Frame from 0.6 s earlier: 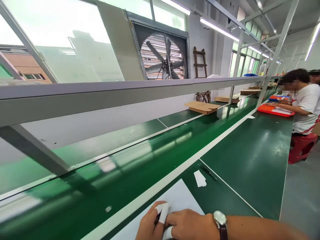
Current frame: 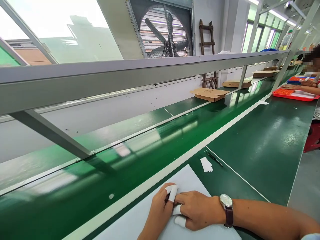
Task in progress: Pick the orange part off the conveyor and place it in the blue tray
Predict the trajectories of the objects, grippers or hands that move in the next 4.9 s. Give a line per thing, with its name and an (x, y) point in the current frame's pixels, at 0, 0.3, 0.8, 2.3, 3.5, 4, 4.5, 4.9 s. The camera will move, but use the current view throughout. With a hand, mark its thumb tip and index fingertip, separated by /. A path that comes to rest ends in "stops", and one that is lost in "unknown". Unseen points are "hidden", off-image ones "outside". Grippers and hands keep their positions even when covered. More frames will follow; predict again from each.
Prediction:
left hand: (171, 195)/(177, 195) (171, 195)/(177, 196) (170, 196)/(178, 194) (170, 197)/(178, 191) (174, 189)/(174, 196) (174, 191)/(174, 197) (174, 191)/(175, 197) (171, 192)/(175, 190)
right hand: (177, 225)/(182, 217) (177, 225)/(181, 217) (176, 225)/(180, 216) (180, 221)/(187, 221) outside unknown

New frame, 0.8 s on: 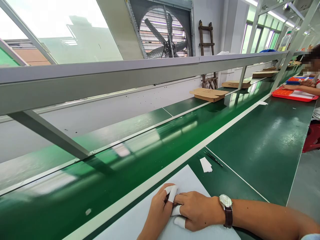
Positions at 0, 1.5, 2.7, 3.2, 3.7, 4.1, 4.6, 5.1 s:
left hand: (170, 196)/(177, 194) (170, 198)/(177, 192) (173, 190)/(173, 197) (173, 191)/(174, 198) (173, 192)/(174, 198) (170, 192)/(174, 190) (166, 194)/(171, 186) (185, 208)/(192, 190)
right hand: (176, 225)/(180, 216) (180, 221)/(187, 222) outside unknown

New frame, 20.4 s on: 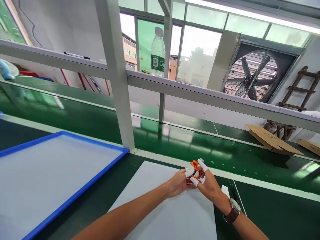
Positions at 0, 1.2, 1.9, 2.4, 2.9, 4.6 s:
small orange plastic part: (195, 168) (172, 182) (178, 178) (176, 174) (183, 178) (116, 142)
left hand: (197, 171)/(200, 175) (181, 195)/(186, 190) (177, 197)/(185, 192) (178, 197)/(184, 193) (177, 198)/(187, 197) (122, 147)/(118, 140)
right hand: (195, 179)/(197, 161) (184, 200)/(186, 192) (188, 201)/(185, 195) (188, 200)/(185, 195) (185, 200)/(186, 197) (189, 203)/(184, 196)

